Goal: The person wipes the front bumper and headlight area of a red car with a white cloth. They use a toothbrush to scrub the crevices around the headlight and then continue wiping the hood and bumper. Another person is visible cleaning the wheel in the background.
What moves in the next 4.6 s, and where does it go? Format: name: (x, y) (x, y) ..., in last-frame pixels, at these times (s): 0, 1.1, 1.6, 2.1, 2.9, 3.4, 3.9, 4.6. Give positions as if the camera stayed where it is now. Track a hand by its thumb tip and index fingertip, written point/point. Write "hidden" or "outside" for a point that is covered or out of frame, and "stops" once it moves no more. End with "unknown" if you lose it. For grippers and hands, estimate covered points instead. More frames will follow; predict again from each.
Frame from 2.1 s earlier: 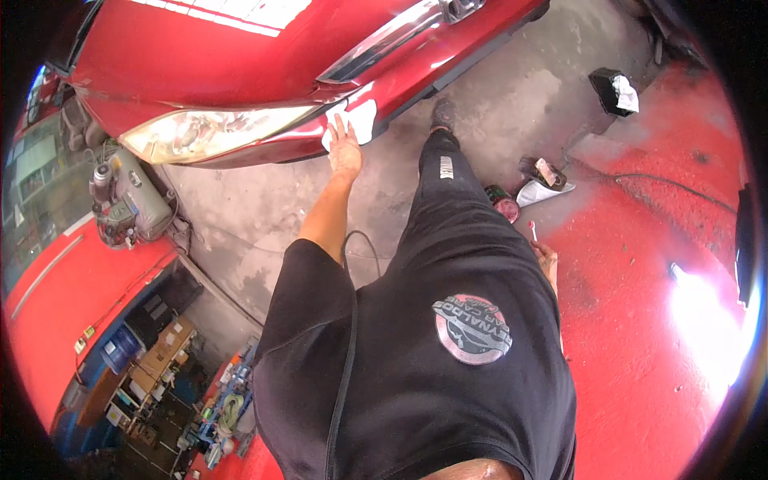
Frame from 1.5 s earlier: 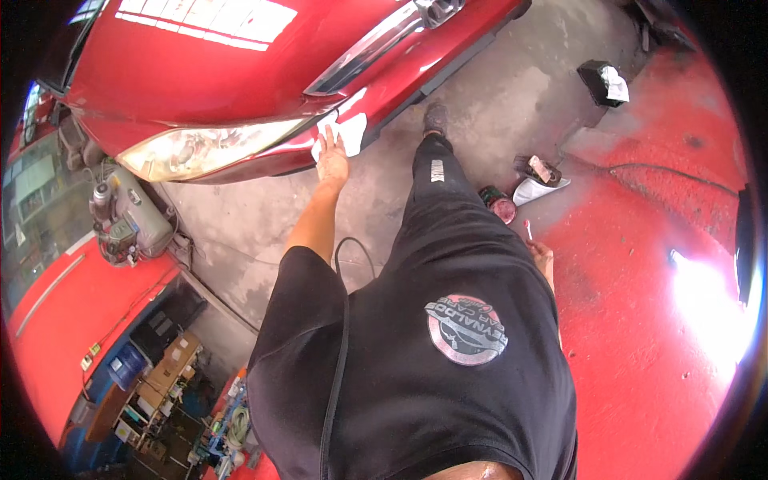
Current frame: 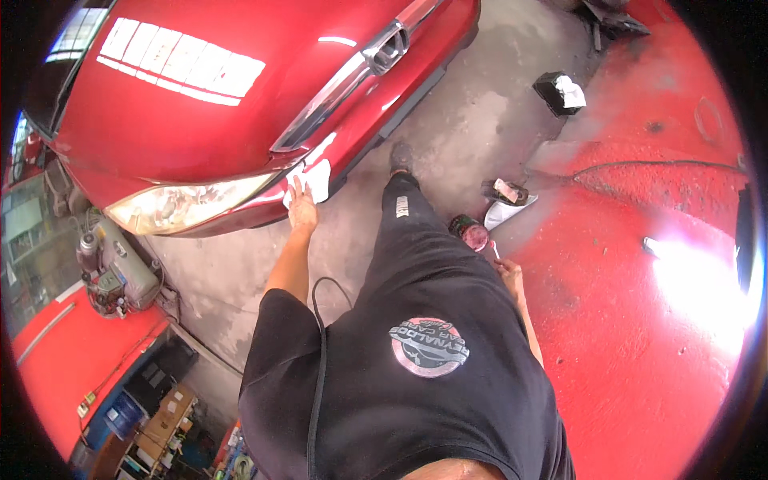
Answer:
white cloth: (312, 182) (314, 175) (316, 177) (322, 176) (318, 186) (376, 204) (304, 203) (306, 183)
white toothbrush with red tip: (496, 251) (494, 252) (492, 253) (493, 254) (504, 256) (508, 244) (503, 241) (489, 266)
left hand: (309, 207)/(306, 183) (311, 202)/(304, 177) (315, 202)/(309, 178) (320, 201)/(318, 178) (318, 206)/(314, 196) (366, 218)/(361, 205) (302, 217)/(286, 208) (291, 178)/(288, 186)
right hand: (501, 269)/(497, 259) (496, 265)/(492, 258) (497, 269)/(493, 261) (498, 272)/(494, 266) (507, 273)/(503, 264) (514, 260)/(509, 251) (509, 258)/(505, 251) (492, 281)/(491, 276)

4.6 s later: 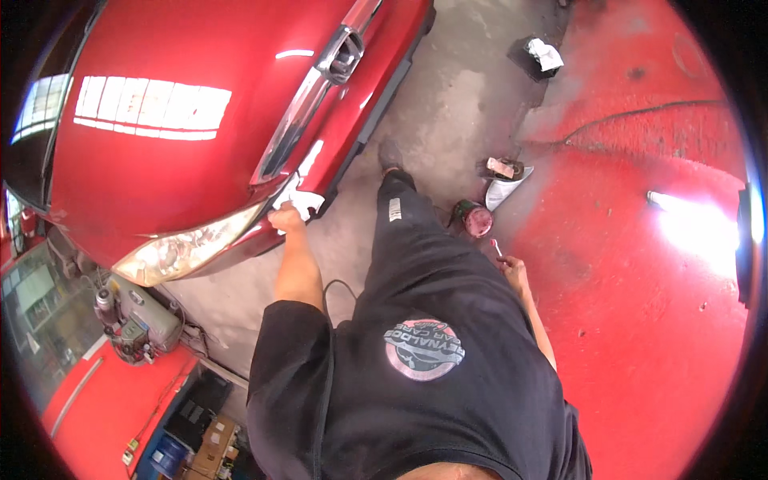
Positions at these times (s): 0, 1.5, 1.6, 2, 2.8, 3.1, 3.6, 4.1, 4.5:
white cloth: (301, 202) (345, 146) (351, 136) (389, 71) (401, 49) (353, 138) (308, 206) (360, 208) (372, 186)
white toothbrush with red tip: (497, 248) (496, 245) (497, 247) (501, 212) (503, 211) (518, 199) (505, 223) (491, 252) (465, 243)
left hand: (285, 199)/(283, 208) (333, 167)/(328, 140) (343, 154)/(336, 127) (385, 93)/(379, 61) (397, 66)/(393, 43) (338, 157)/(340, 130) (308, 222)/(300, 217) (350, 219)/(354, 217) (364, 187)/(368, 181)
right hand: (502, 264)/(501, 258) (499, 264)/(496, 256) (498, 265)/(495, 258) (502, 235)/(498, 228) (510, 231)/(504, 225) (525, 214)/(519, 209) (514, 235)/(509, 231) (494, 264)/(493, 256) (460, 257)/(459, 253)

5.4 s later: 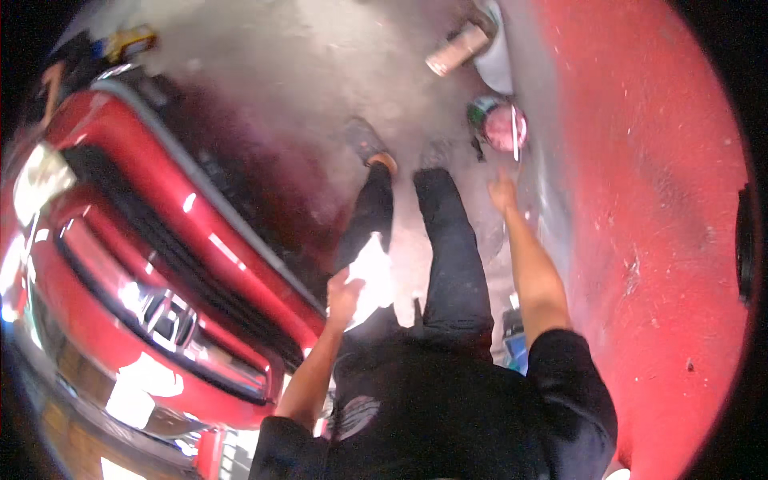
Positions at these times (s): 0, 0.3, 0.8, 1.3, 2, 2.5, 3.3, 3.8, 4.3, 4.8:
white cloth: (370, 278) (388, 268) (428, 260) (217, 320) (161, 367) (198, 398) (259, 407) (203, 407) (81, 316) (63, 302)
left hand: (365, 281)/(367, 272) (383, 269)/(372, 250) (380, 295)/(367, 239) (184, 321)/(180, 282) (177, 367)/(159, 368) (195, 396)/(193, 396) (247, 406)/(250, 408) (200, 403)/(193, 406) (88, 306)/(74, 306) (63, 279)/(56, 287)
right hand: (496, 183)/(505, 164) (440, 248)/(445, 217) (434, 260)/(416, 218) (225, 345)/(204, 283) (389, 97)/(387, 89) (267, 85)/(277, 76) (297, 155)/(315, 145) (307, 169)/(318, 145) (433, 97)/(426, 88) (459, 5)/(457, 10)

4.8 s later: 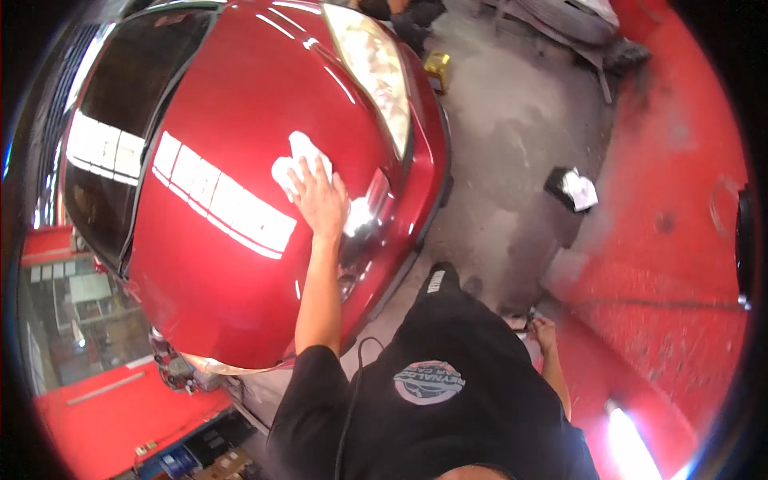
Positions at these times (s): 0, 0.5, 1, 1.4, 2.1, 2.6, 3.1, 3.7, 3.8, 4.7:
white cloth: (301, 166) (335, 90) (269, 269) (246, 251) (393, 193) (420, 185) (417, 184) (415, 185) (412, 184) (420, 177)
left hand: (333, 175)/(314, 155) (362, 94)/(348, 86) (272, 251)/(249, 256) (249, 235)/(231, 241) (345, 193)/(327, 178) (275, 212)/(248, 219) (334, 242)/(300, 255) (253, 304)/(239, 322) (266, 311)/(253, 329) (260, 349)/(261, 365)
right hand: (531, 321)/(528, 320) (559, 219)/(556, 217) (520, 136)/(517, 136) (509, 127)/(505, 127) (396, 188)/(387, 193) (426, 177)/(417, 186) (423, 176)/(414, 185) (423, 181)/(411, 186) (420, 180)/(407, 186) (429, 170)/(415, 174)

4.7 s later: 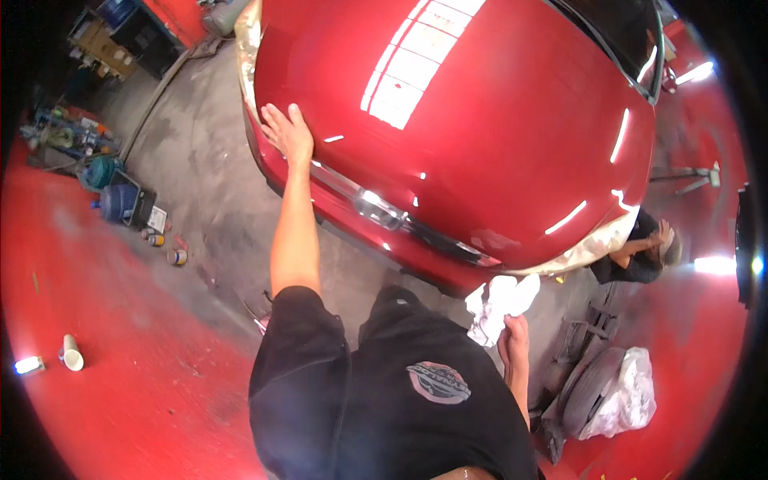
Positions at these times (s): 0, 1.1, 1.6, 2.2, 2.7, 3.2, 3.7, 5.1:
white cloth: (499, 305) (508, 301) (531, 298) (565, 298) (542, 329) (537, 315) (529, 305) (561, 315)
left hand: (293, 105)/(267, 103) (296, 81)/(264, 84) (341, 110)/(304, 109) (415, 151)/(371, 144) (305, 93)/(269, 102) (300, 94)/(265, 105) (362, 132)/(322, 129) (497, 207)/(465, 202)
right hand: (508, 317)/(500, 297) (518, 315)/(509, 295) (540, 309)/(529, 295) (575, 310)/(564, 298) (540, 352)/(540, 351) (540, 342)/(541, 335) (531, 325)/(528, 327) (566, 327)/(563, 330)

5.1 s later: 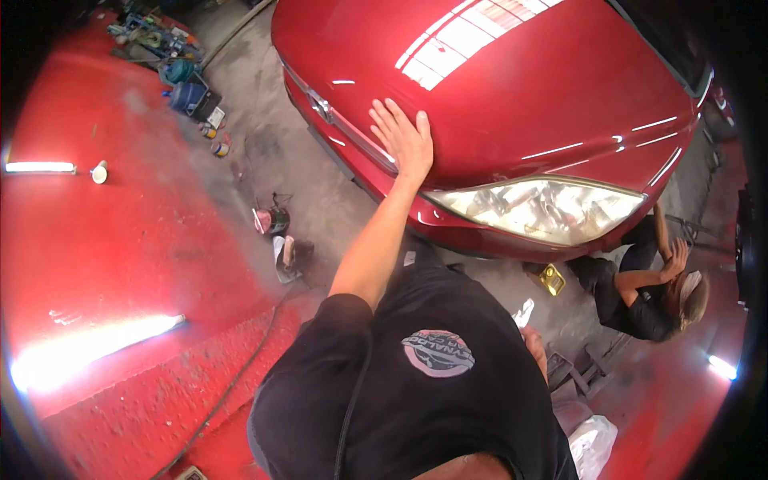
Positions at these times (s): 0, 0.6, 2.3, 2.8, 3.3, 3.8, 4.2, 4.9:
white cloth: (523, 313) (507, 316) (513, 299) (490, 189) (345, 67) (539, 128) (594, 113) (597, 101)
left hand: (421, 112)/(385, 100) (338, 44)/(310, 47) (359, 57)/(334, 49) (481, 195)/(490, 161) (369, 70)/(360, 47) (539, 153)/(563, 136) (600, 131)/(617, 123) (603, 120)/(617, 106)
right hand: (522, 331)/(518, 333) (501, 338)/(498, 339) (508, 322)/(504, 322) (499, 227)/(499, 202) (512, 238)/(522, 214) (516, 274)/(522, 261) (433, 347)/(432, 344) (458, 353)/(461, 348)

